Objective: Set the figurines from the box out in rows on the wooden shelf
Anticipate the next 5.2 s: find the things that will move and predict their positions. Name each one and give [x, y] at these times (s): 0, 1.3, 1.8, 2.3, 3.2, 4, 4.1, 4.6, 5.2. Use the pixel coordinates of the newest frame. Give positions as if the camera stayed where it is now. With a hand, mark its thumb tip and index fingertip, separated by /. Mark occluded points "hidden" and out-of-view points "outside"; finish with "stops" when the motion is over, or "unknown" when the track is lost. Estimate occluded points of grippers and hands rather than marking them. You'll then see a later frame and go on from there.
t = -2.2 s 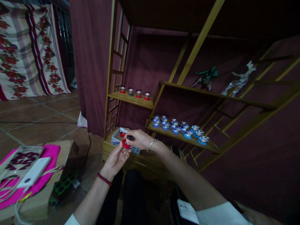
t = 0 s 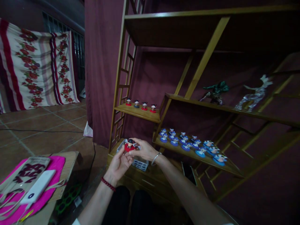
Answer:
black-haired figurine on red base: [130, 146] [127, 129] [128, 117] [129, 106] [128, 102] stops
left hand: [125, 146]/[130, 146] [123, 130]/[126, 131] [125, 118]/[124, 119] [125, 112]/[126, 108] [126, 110]/[127, 106] [128, 110]/[127, 106] stops
right hand: [129, 153]/[128, 140] [126, 135]/[125, 126] [127, 124]/[126, 116] [127, 112]/[127, 105] [126, 108]/[126, 103] [124, 108]/[124, 102] [124, 108]/[124, 102] [127, 108]/[127, 102] [127, 107]/[127, 102]

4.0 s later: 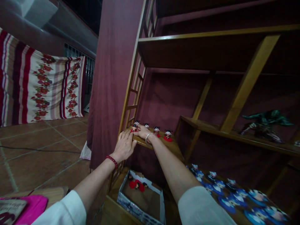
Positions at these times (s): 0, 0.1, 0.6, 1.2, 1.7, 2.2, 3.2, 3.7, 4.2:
left hand: [136, 141]/[135, 133] [136, 141]/[135, 133] [136, 141]/[135, 134] [136, 141]/[135, 133] [137, 142]/[135, 134] [137, 141]/[135, 134] [136, 143]/[134, 134] [132, 159]/[132, 141] unknown
right hand: [131, 135]/[131, 127] [131, 135]/[131, 127] [134, 134]/[134, 127] [134, 134]/[134, 127] [134, 134]/[133, 127] [133, 134]/[133, 128] [138, 136]/[137, 130] [143, 154]/[138, 144] [148, 191]/[143, 185]

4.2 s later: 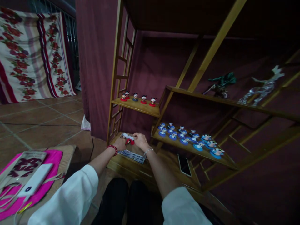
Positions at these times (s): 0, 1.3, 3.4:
right hand: [135, 138]/[132, 135] [132, 143]/[130, 141] [131, 144]/[132, 139]

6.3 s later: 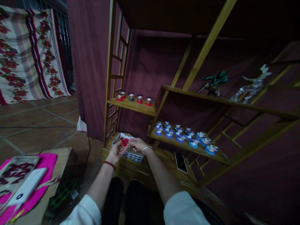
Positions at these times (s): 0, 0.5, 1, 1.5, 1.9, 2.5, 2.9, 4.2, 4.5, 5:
left hand: [123, 141]/[125, 141] [122, 143]/[124, 141] [124, 144]/[126, 142] [122, 145]/[125, 142] [123, 146]/[126, 142] [124, 145]/[126, 141] [122, 144]/[125, 142] [125, 146]/[127, 142] stops
right hand: [128, 142]/[127, 141] [133, 138]/[131, 139] [134, 142]/[133, 138] [131, 143]/[130, 139] [130, 144]/[130, 137] [128, 143]/[127, 137] [127, 143]/[126, 137] [128, 145]/[126, 140] [129, 144]/[126, 141] [127, 145]/[123, 143]

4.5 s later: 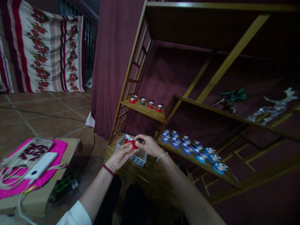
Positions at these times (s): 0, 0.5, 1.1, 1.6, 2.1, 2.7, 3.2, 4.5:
black-haired figurine on red base: [136, 143] [135, 144] [133, 141] [133, 139] [134, 137] [133, 130] [134, 130] [131, 167]
left hand: [133, 146]/[136, 144] [132, 147]/[135, 146] [130, 143]/[133, 142] [128, 140]/[134, 143] [130, 138]/[136, 140] [130, 132]/[134, 133] [130, 133]/[134, 134] [129, 170]/[132, 172]
right hand: [137, 144]/[134, 141] [135, 145]/[131, 143] [135, 142]/[130, 135] [134, 140]/[131, 135] [135, 139]/[133, 129] [133, 135]/[133, 125] [132, 136]/[132, 127] [128, 179]/[131, 168]

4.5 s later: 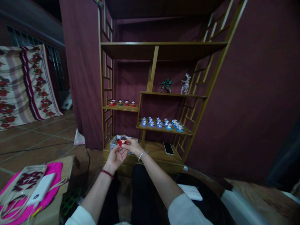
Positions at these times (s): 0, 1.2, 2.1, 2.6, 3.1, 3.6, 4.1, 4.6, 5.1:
black-haired figurine on red base: [122, 142] [130, 153] [127, 160] [115, 159] [118, 160] [123, 159] [126, 160] [125, 151] [124, 145]
left hand: [121, 146]/[123, 146] [129, 155]/[130, 156] [124, 161]/[125, 160] [112, 161]/[113, 159] [115, 163]/[117, 162] [120, 161]/[121, 161] [124, 161]/[125, 161] [123, 155]/[123, 155] [122, 148]/[123, 148]
right hand: [120, 146]/[122, 143] [129, 154]/[129, 153] [126, 161]/[126, 159] [115, 158]/[115, 155] [118, 162]/[118, 157] [122, 159]/[122, 156] [125, 160]/[125, 157] [124, 154]/[123, 148] [124, 148]/[123, 142]

